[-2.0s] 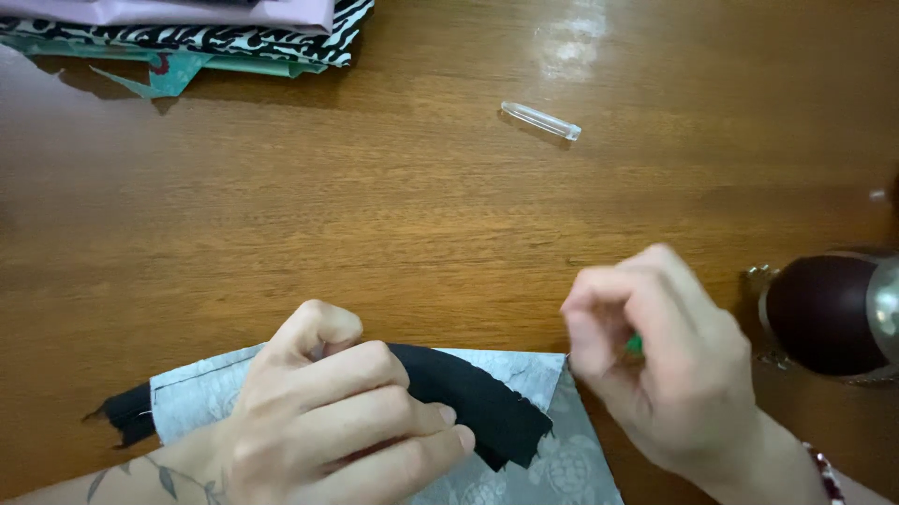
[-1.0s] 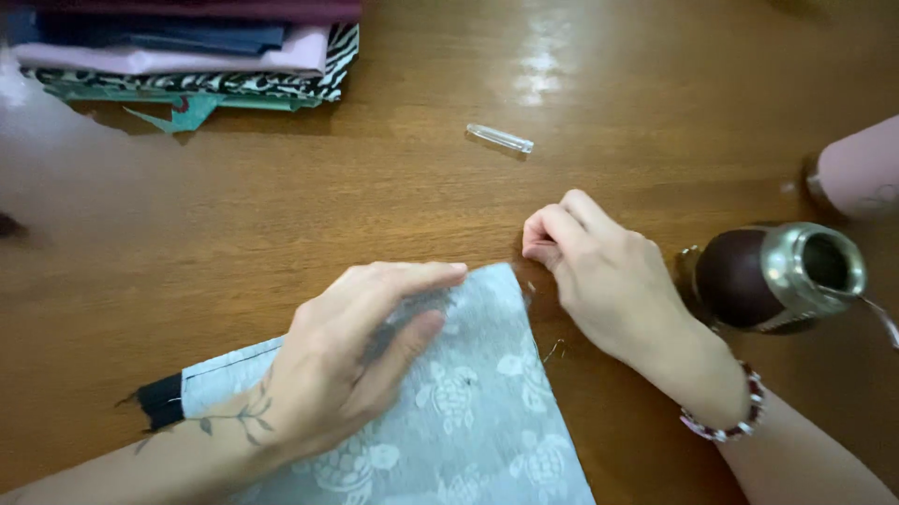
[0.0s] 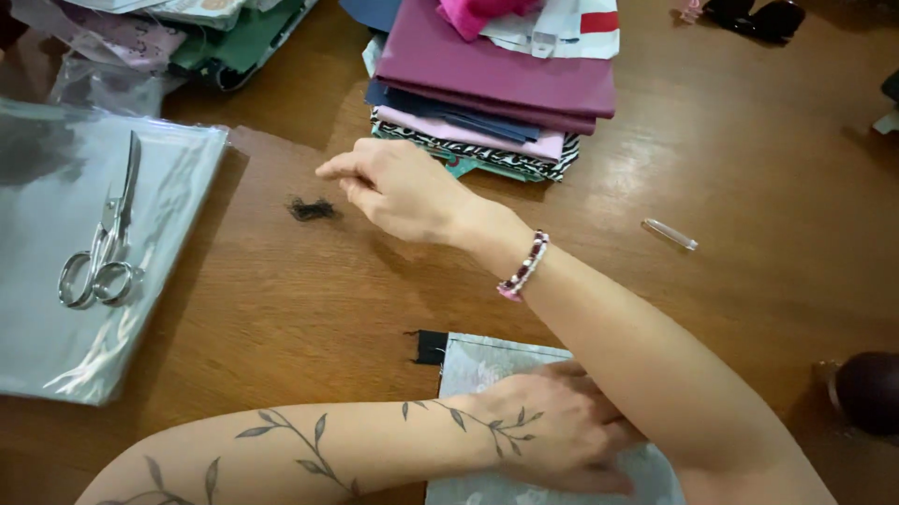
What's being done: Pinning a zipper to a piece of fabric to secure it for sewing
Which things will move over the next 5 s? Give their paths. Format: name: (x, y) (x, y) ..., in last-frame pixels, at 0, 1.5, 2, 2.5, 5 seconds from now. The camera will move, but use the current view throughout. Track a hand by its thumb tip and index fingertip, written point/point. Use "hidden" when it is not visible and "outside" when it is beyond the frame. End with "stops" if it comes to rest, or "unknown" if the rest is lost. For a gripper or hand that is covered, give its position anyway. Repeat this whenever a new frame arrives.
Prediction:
left hand: (627, 488)/(653, 429) outside outside outside unknown

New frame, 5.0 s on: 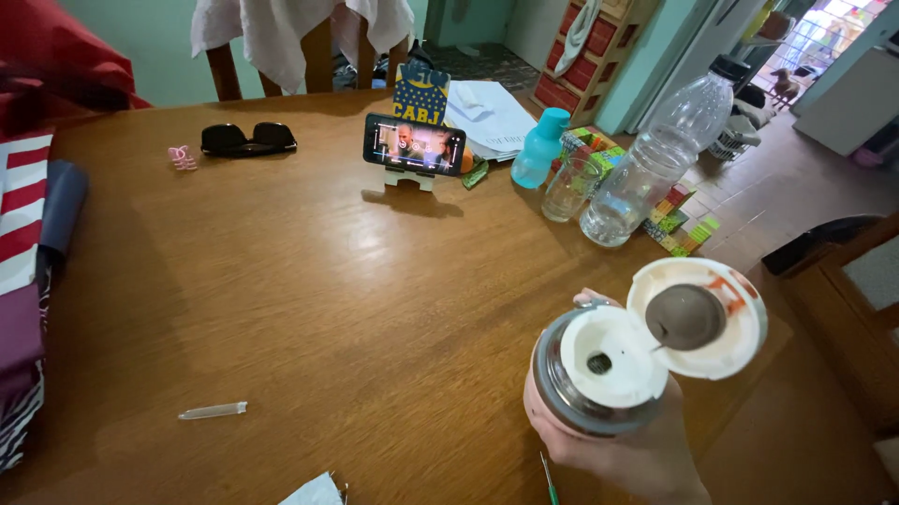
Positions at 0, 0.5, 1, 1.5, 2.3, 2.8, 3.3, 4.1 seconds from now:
dark mate cup with metal straw: hidden hidden (455, 493) (432, 480) (416, 480) (415, 478) (415, 475) (425, 471)
pink thermos with flip lid: (593, 382) (604, 419) (613, 451) (564, 448) (579, 439) (581, 435) (580, 434) (531, 430)

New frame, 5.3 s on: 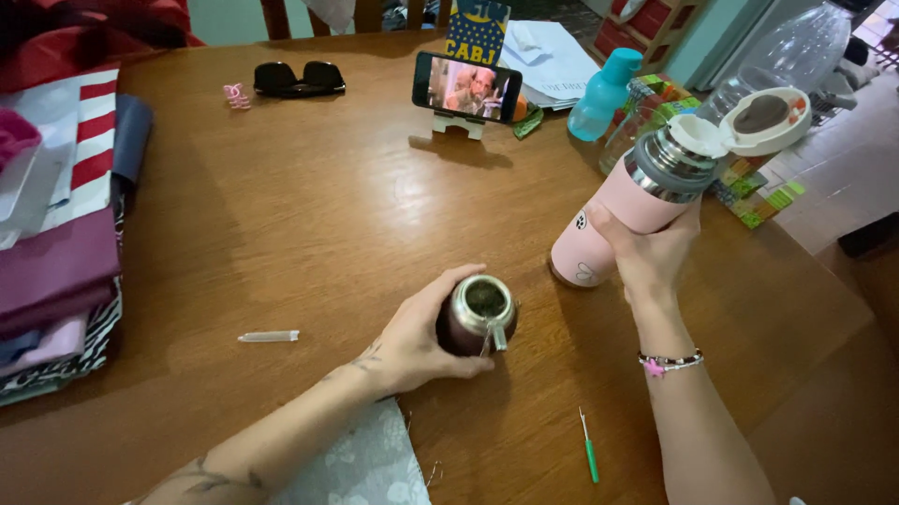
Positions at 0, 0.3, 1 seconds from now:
left hand: (488, 368)/(484, 270) (488, 382)/(466, 253) outside
right hand: (593, 207)/(656, 164) (594, 214)/(641, 177) (671, 332)/(688, 313)

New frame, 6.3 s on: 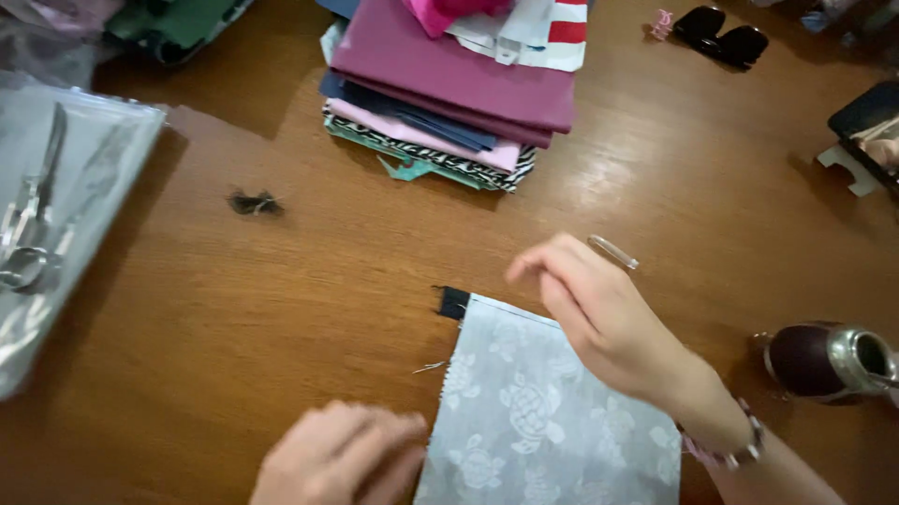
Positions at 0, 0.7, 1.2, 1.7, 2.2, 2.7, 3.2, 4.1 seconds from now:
grey turtle-print fabric with black zipper: (548, 414) (528, 420) (523, 427) (518, 422) (529, 420) (529, 420) (529, 420) (572, 432)
green seam ripper: hidden (522, 339) (524, 346) (527, 353) (529, 362) (677, 373) (724, 367) (536, 448)
loose white thread: (428, 368) (436, 349) (382, 297) (329, 248) (279, 201) stops
left hand: (423, 440)/(419, 422) (406, 345)/(409, 360) (397, 341)/(400, 354) (246, 212)/(239, 220) (257, 204)/(254, 183) (302, 213)/(285, 163) (605, 390)/(611, 358) (508, 380)/(500, 350)
right hand: (549, 272)/(513, 283) (503, 345)/(487, 336) (500, 344)/(480, 336) (500, 350)/(480, 347) (546, 361)/(528, 359) (694, 378)/(679, 375) (716, 372)/(698, 353) (520, 423)/(521, 408)

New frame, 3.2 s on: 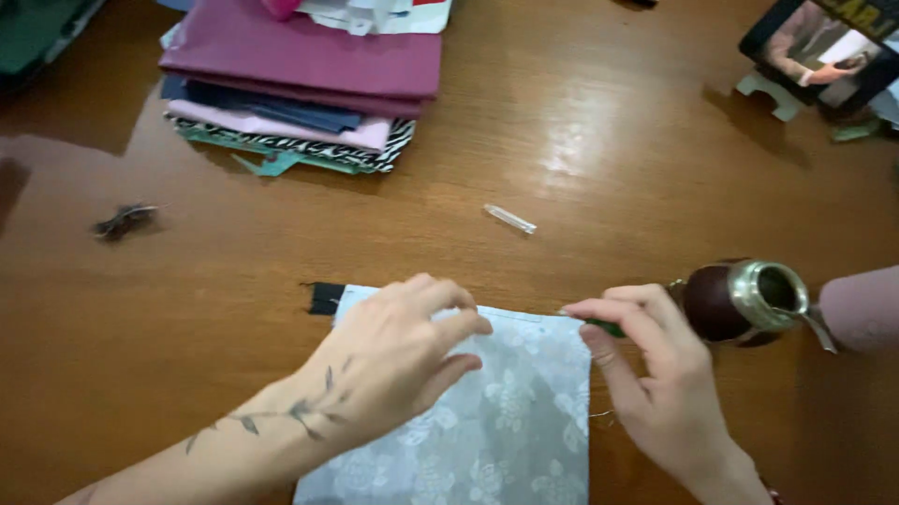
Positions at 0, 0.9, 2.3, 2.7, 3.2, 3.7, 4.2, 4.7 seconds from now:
grey turtle-print fabric with black zipper: (471, 414) (499, 412) (534, 396) (536, 397) stops
green seam ripper: (597, 324) (403, 441) (381, 382) (382, 382) (382, 381) (376, 374) (383, 371) (386, 379)
left hand: (481, 367)/(483, 332) (384, 371)/(379, 340) (358, 354)/(363, 355) (359, 354)/(363, 359) (357, 356)/(367, 357) (361, 357)/(369, 355) (366, 371)/(370, 372) (360, 357)/(370, 353)
right hand: (587, 331)/(573, 312) (384, 416)/(391, 399) (364, 395)/(386, 391) (366, 393)/(386, 392) (365, 393)/(386, 394) (354, 387)/(381, 388) (366, 383)/(390, 377) (370, 387)/(393, 386)

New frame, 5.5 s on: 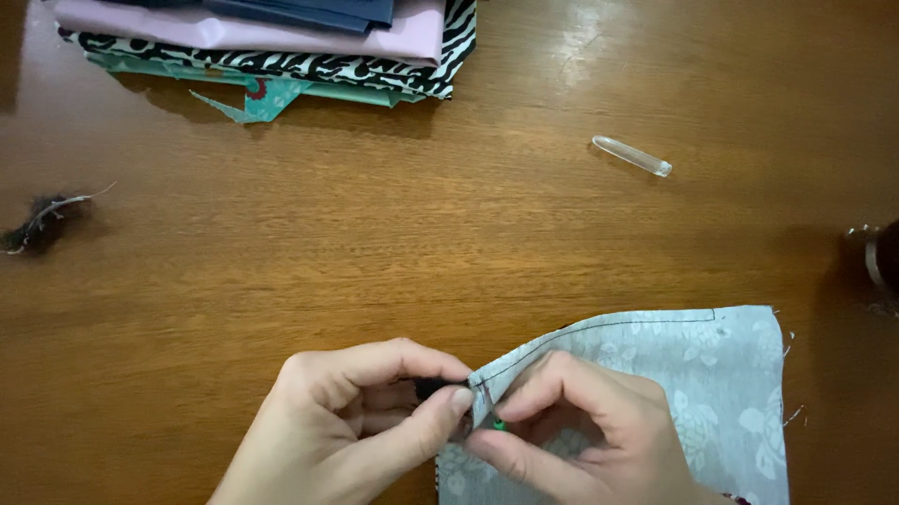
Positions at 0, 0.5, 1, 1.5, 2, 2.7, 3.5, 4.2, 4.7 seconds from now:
left hand: (464, 411)/(475, 394) (455, 396)/(470, 385) (459, 402)/(471, 388) (465, 410)/(477, 395) (466, 407)/(478, 393) (469, 405)/(478, 389) (473, 405)/(482, 391) (468, 390)/(481, 408) (468, 390)/(478, 406)
right hand: (473, 440)/(506, 430) (485, 440)/(528, 420) (479, 442)/(511, 432) (475, 438)/(511, 437) (474, 438)/(510, 438) (468, 436)/(510, 439) (460, 447)/(515, 439) (464, 450)/(516, 448) (467, 447)/(520, 453)

